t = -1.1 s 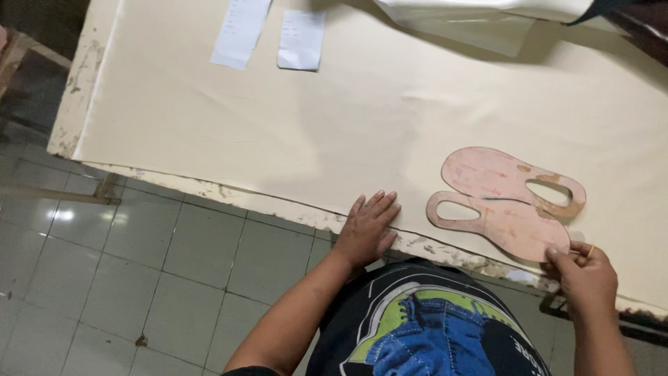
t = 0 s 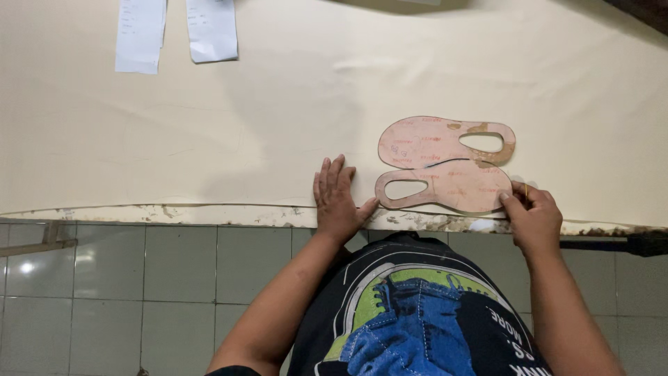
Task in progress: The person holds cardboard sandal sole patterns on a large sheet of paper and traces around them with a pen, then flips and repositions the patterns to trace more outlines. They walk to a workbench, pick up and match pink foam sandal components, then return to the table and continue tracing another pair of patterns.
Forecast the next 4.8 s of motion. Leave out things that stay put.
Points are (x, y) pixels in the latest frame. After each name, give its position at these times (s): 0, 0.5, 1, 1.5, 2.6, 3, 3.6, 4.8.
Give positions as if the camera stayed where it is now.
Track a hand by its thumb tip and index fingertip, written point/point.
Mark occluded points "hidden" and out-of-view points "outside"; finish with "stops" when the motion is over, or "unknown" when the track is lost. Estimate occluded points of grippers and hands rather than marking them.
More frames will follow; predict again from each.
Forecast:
joined pair of pink cardboard sole patterns: (446, 164) (443, 161) (461, 113) (392, 160) (438, 160) (439, 162) (440, 161) (452, 166)
left hand: (375, 202)/(351, 169) (375, 200)/(354, 168) (394, 186)/(394, 173) (424, 224)/(425, 228) (375, 200)/(352, 169) (374, 201)/(349, 169) (376, 199)/(349, 170) (328, 195)/(317, 166)
right hand: (504, 195)/(512, 187) (504, 193)/(512, 180) (511, 185)/(483, 195) (476, 197)/(474, 196) (500, 197)/(510, 181) (501, 199)/(510, 184) (502, 198)/(511, 185) (499, 192)/(510, 189)

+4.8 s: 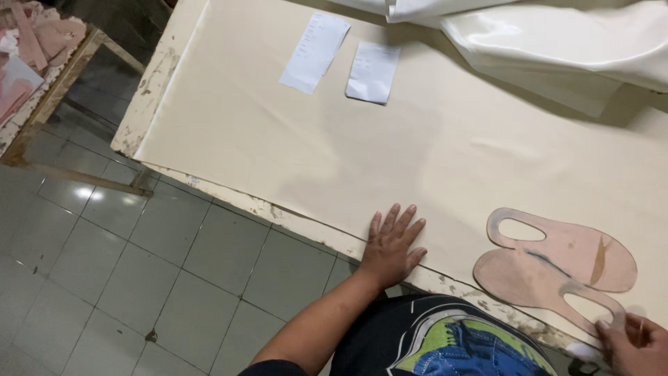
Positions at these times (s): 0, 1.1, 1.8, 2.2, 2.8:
joined pair of pink cardboard sole patterns: (553, 269) (395, 203) (273, 130) (240, 87) (249, 67)
long white paper slip: (314, 52) (314, 52) (314, 52) (307, 47) (341, 46)
left hand: (422, 252)/(421, 221) (286, 174)/(277, 149) (224, 152)/(218, 120) (199, 118)/(199, 93) (208, 94)/(203, 69)
right hand: (598, 317)/(612, 318) (422, 262)/(434, 260) (300, 170)/(312, 166) (283, 97)/(296, 87) (284, 106)/(299, 97)

